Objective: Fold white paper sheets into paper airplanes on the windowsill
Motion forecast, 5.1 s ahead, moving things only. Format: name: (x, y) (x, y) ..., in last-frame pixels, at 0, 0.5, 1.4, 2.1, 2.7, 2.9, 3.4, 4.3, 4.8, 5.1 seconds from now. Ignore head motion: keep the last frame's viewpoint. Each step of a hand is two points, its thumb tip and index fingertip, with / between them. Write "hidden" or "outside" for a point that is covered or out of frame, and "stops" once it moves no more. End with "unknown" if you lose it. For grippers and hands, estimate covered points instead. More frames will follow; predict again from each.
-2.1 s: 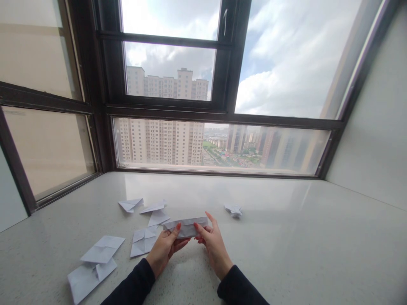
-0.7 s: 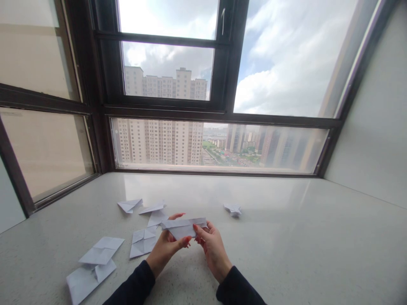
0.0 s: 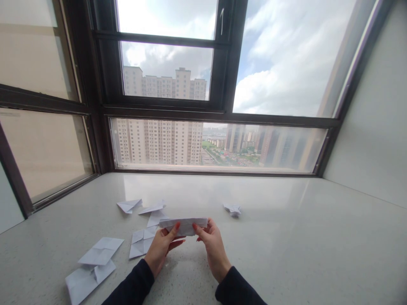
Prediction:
boat-shaped folded white paper: (184, 226) (182, 225) (183, 228) (185, 234) (184, 237) (185, 237) (209, 232) (240, 224) stops
left hand: (181, 225)/(184, 222) (179, 224)/(182, 221) (182, 227)/(184, 224) (180, 232)/(185, 230) (178, 233)/(180, 235) stops
right hand: (195, 224)/(197, 223) (199, 222)/(199, 215) (198, 220)/(196, 222) (197, 225)/(197, 229) (195, 233)/(195, 234) (196, 231)/(196, 233) (222, 224)/(220, 225) (249, 220)/(245, 220) stops

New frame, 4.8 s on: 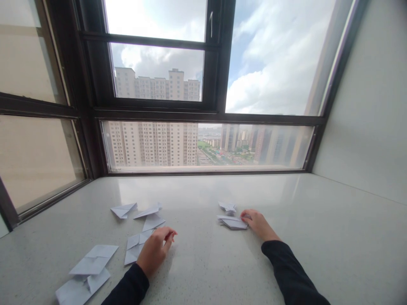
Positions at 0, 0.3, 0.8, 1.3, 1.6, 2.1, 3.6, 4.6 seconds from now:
square folded white paper: (135, 247) (135, 247) (135, 247) (135, 247) (135, 247) (131, 249) (180, 244) (189, 238)
square folded white paper: (94, 259) (94, 259) (94, 259) (94, 259) (94, 259) (94, 259) hidden (179, 231)
left hand: (176, 236)/(177, 240) (176, 236)/(177, 241) (176, 235)/(177, 241) (176, 236)/(177, 240) (173, 234)/(176, 239) (150, 248)/(156, 229) unknown
right hand: (244, 218)/(240, 219) (244, 218)/(240, 218) (245, 216)/(240, 217) (245, 214)/(240, 216) (247, 209)/(242, 208) (216, 223)/(210, 217) (183, 239)/(181, 239) (195, 223)/(187, 233)

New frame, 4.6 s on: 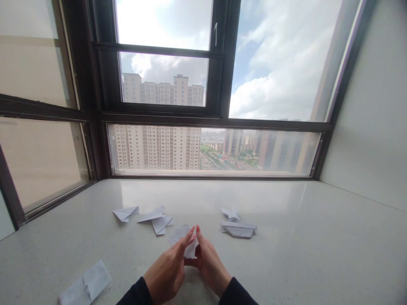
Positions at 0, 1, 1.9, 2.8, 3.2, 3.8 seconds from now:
square folded white paper: (190, 245) (184, 245) (185, 239) stops
square folded white paper: (180, 237) (185, 254) (180, 242) (183, 243) stops
left hand: (179, 264)/(193, 231) (181, 236)/(185, 237) (176, 233)/(179, 233) (180, 235)/(184, 235) stops
right hand: (196, 230)/(188, 240) (187, 239)/(188, 231) (193, 233)/(198, 242) (190, 235)/(195, 244) (194, 230)/(195, 230) (187, 239)/(193, 234)

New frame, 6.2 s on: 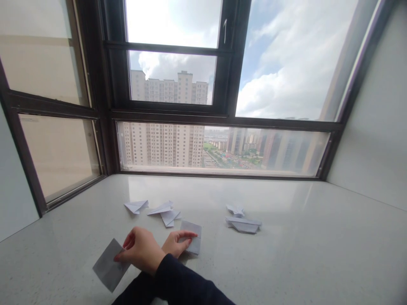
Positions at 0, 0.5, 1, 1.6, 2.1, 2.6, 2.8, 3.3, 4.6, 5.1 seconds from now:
square folded white paper: (190, 237) (191, 239) (184, 231) (184, 232) hidden hidden hidden hidden hidden hidden
square folded white paper with raised flap: (113, 264) (194, 233) (200, 230) (200, 231) (196, 234) (195, 235) (195, 235) (193, 232) (190, 237) (191, 235)
left hand: (197, 242)/(197, 237) (198, 239)/(199, 228) (192, 232)/(180, 210) (187, 227)/(191, 226) (186, 224)/(194, 225) (188, 227)/(194, 226) (188, 227)/(196, 227) (188, 226)/(193, 223) (192, 240)/(192, 241) (194, 237)/(194, 227)
right hand: (114, 263)/(122, 253) (195, 229)/(201, 217) (201, 225)/(203, 218) (202, 224)/(205, 220) (198, 228)/(202, 222) (196, 230)/(201, 224) (196, 230)/(201, 225) (200, 225)/(200, 224) (194, 236)/(195, 240) (195, 234)/(196, 238)

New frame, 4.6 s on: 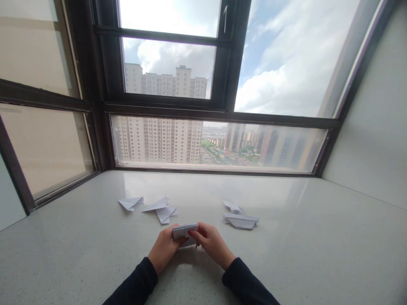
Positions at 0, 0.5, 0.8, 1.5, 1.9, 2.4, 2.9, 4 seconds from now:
left hand: (187, 237)/(187, 239) (189, 235)/(189, 224) (186, 233)/(188, 217) (188, 234)/(189, 227) stops

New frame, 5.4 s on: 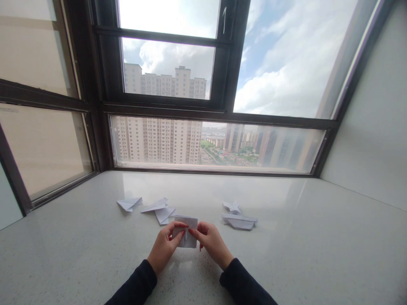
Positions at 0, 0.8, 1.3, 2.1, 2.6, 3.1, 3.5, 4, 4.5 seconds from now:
square folded white paper with raised flap: (186, 232) (186, 233) (186, 232) (187, 232) (240, 242) (250, 245) stops
left hand: (187, 233)/(188, 228) (186, 233)/(187, 229) (186, 232)/(187, 229) (185, 236)/(187, 229) (180, 235)/(180, 220) (179, 236)/(182, 221) (179, 237)/(183, 231) (170, 233)/(177, 223) (176, 235)/(176, 223)
right hand: (189, 230)/(191, 236) (189, 229)/(190, 236) (189, 230)/(190, 235) (191, 229)/(194, 236) (241, 239)/(253, 246) (252, 241)/(261, 247) (254, 228)/(260, 233) (184, 230)/(189, 239) (188, 229)/(191, 245)

